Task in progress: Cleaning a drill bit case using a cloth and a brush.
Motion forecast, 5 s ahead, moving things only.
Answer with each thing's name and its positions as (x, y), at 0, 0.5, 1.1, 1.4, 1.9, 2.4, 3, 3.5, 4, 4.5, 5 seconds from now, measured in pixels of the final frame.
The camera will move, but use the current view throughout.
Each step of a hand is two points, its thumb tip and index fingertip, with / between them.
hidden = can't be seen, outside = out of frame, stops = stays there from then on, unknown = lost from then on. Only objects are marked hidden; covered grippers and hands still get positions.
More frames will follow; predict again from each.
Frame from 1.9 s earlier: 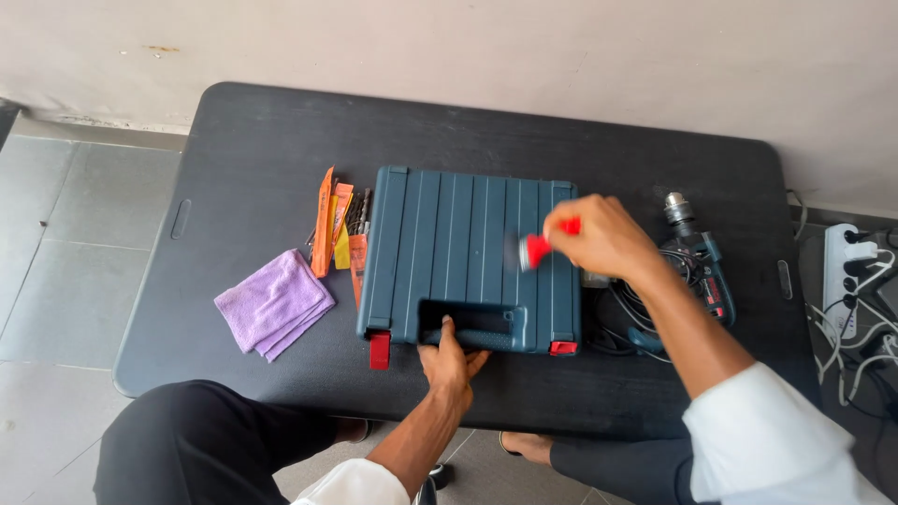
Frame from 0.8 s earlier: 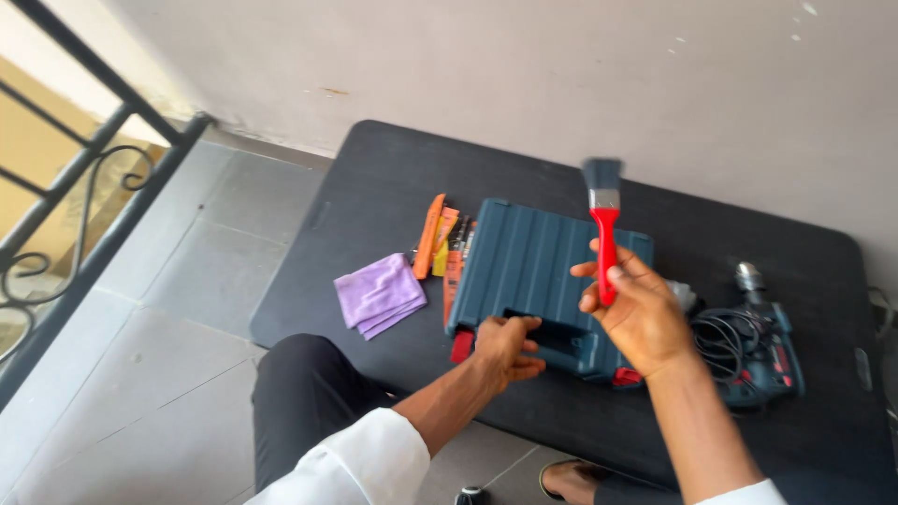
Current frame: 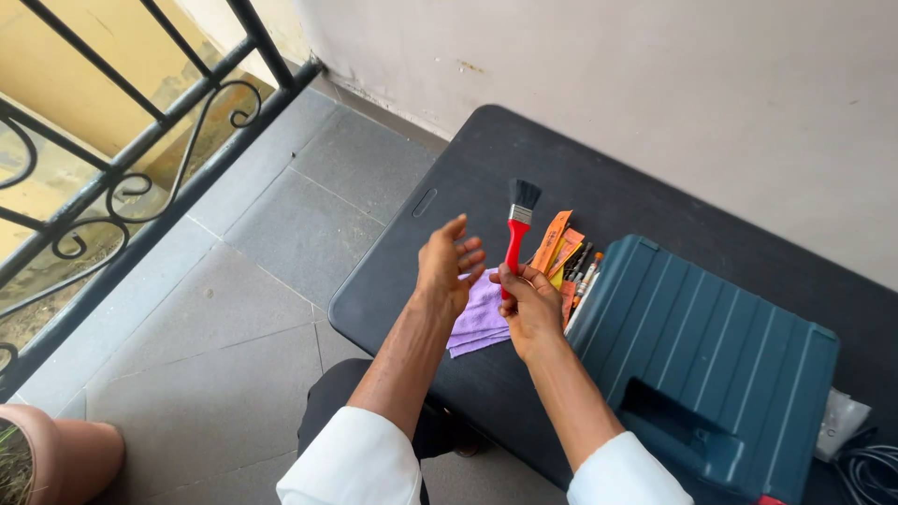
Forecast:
red-handled paintbrush: (516, 236) (500, 249) stops
purple cloth: (478, 317) (478, 317) (478, 317) (495, 315) (509, 317) (833, 415) (772, 350) (719, 373) (724, 298) (707, 384) (697, 292)
left hand: (463, 218)/(470, 227) (455, 199)/(462, 210) (446, 206)/(458, 213) (455, 200)/(465, 206) (469, 197)/(475, 206) (627, 304)/(594, 283) (623, 396)/(594, 306) (618, 392)/(585, 306) (619, 398)/(586, 313) (619, 405)/(586, 307) (612, 411)/(585, 310)
right hand: (502, 266)/(505, 266) (485, 275)/(489, 272) (488, 270)/(497, 263) (494, 292)/(509, 273) (511, 299)/(505, 298) (872, 447)/(854, 398) (702, 334)/(740, 307) (658, 379)/(678, 344) (672, 289)/(687, 264) (656, 390)/(663, 355) (645, 291)/(656, 262)

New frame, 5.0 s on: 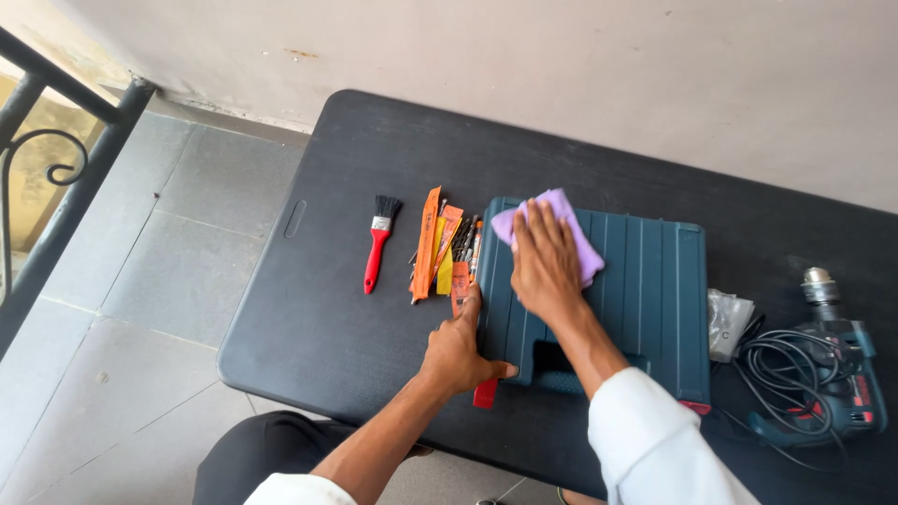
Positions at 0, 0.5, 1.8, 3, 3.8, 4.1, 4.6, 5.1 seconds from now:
purple cloth: (550, 236) (544, 320) (549, 244) (675, 277) (676, 307) (616, 317) (630, 294) (681, 377)
right hand: (517, 245)/(520, 212) (515, 339)/(509, 308) (517, 258)/(515, 227) (649, 269)/(661, 240) (645, 299)/(664, 269) (566, 316)/(585, 278) (594, 295)/(600, 261) (654, 382)/(649, 352)

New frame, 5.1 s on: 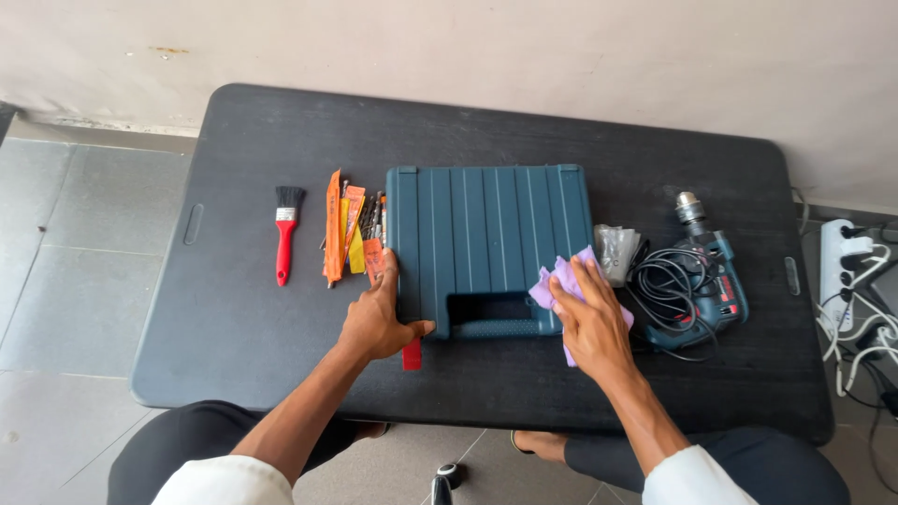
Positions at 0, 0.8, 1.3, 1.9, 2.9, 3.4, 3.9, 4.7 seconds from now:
purple cloth: (578, 296) (564, 233) (564, 284) (504, 206) (501, 201) (496, 268) (602, 286) (611, 326)
left hand: (430, 329)/(381, 249) (433, 328)/(383, 247) (427, 330)/(382, 247) (432, 333)/(385, 247) (432, 326)/(385, 245) (433, 330)/(384, 250) (400, 300)/(374, 296) (396, 307)/(387, 303)
right hand: (559, 306)/(551, 281) (541, 247)/(530, 226) (534, 295)/(524, 273) (470, 212)/(461, 190) (472, 207)/(462, 187) (471, 277)/(459, 257) (628, 255)/(617, 249) (629, 294)/(616, 289)

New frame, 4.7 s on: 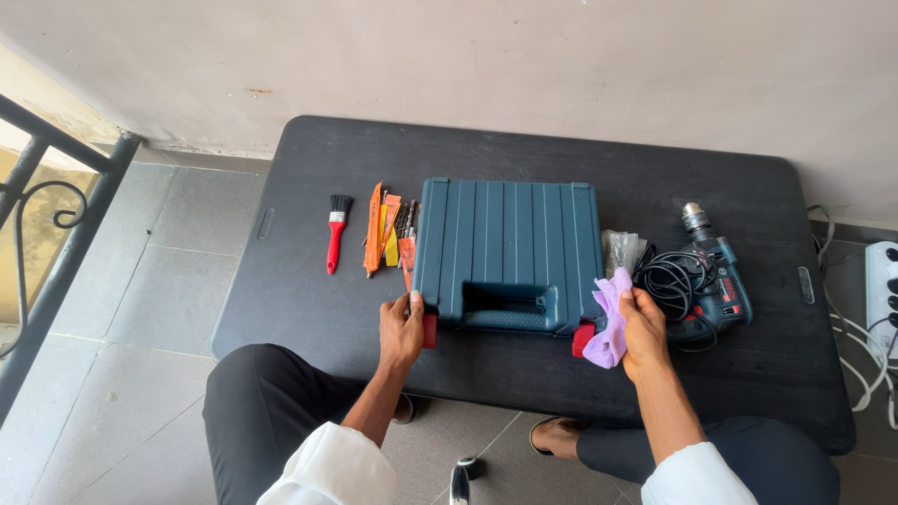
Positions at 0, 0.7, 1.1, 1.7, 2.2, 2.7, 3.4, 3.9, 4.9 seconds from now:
purple cloth: (609, 320) (641, 253) (647, 213) (638, 225) (599, 153) (571, 195) (576, 208) (537, 170) (468, 196)
teal drill case with red latches: (508, 255) (506, 243) (504, 223) (487, 206) (490, 212) (485, 212) (474, 216) (470, 216) (459, 212)
left hand: (418, 293)/(412, 294) (419, 237)/(400, 235) (407, 199)/(410, 214) (479, 220)/(477, 226) (489, 218)/(491, 228) (485, 217)/(491, 230) (468, 213)/(459, 230) (445, 198)/(458, 211) (433, 206)/(458, 207)
right hand: (625, 290)/(613, 287) (663, 219)/(649, 214) (673, 180)/(661, 178) (662, 197)/(655, 191) (589, 141)/(589, 115) (553, 203)/(541, 170) (549, 199)/(540, 185) (536, 164)/(528, 144) (478, 195)/(459, 202)

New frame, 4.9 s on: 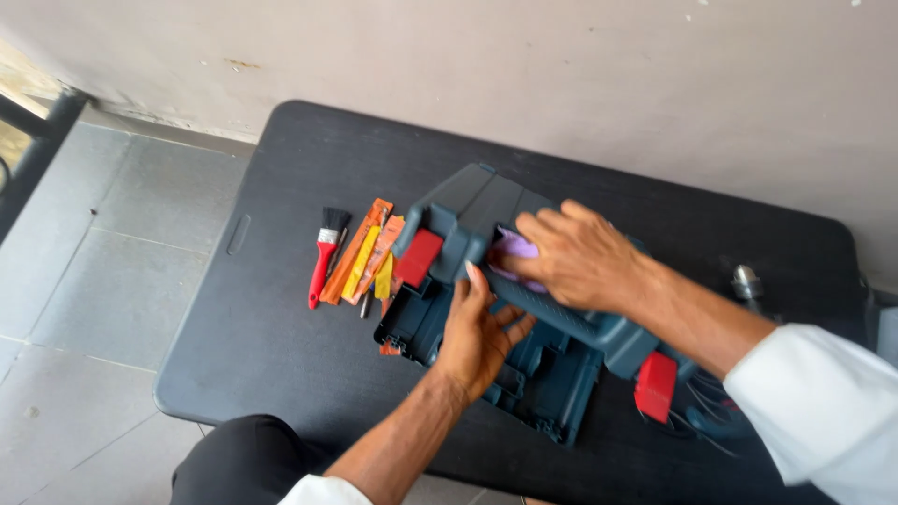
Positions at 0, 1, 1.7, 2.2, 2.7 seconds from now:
purple cloth: (516, 255) (524, 269) (563, 307) (543, 306) (480, 285)
teal drill case with red latches: (512, 292) (513, 292) (523, 280) stops
left hand: (473, 271)/(498, 263) (471, 275)/(494, 276) (545, 339)/(533, 323) (529, 340)/(499, 321) (526, 341)/(498, 319)
right hand: (530, 258)/(502, 260) (524, 293)/(508, 291) (573, 319)/(556, 297) (547, 323)/(529, 320) (463, 303)/(469, 228)

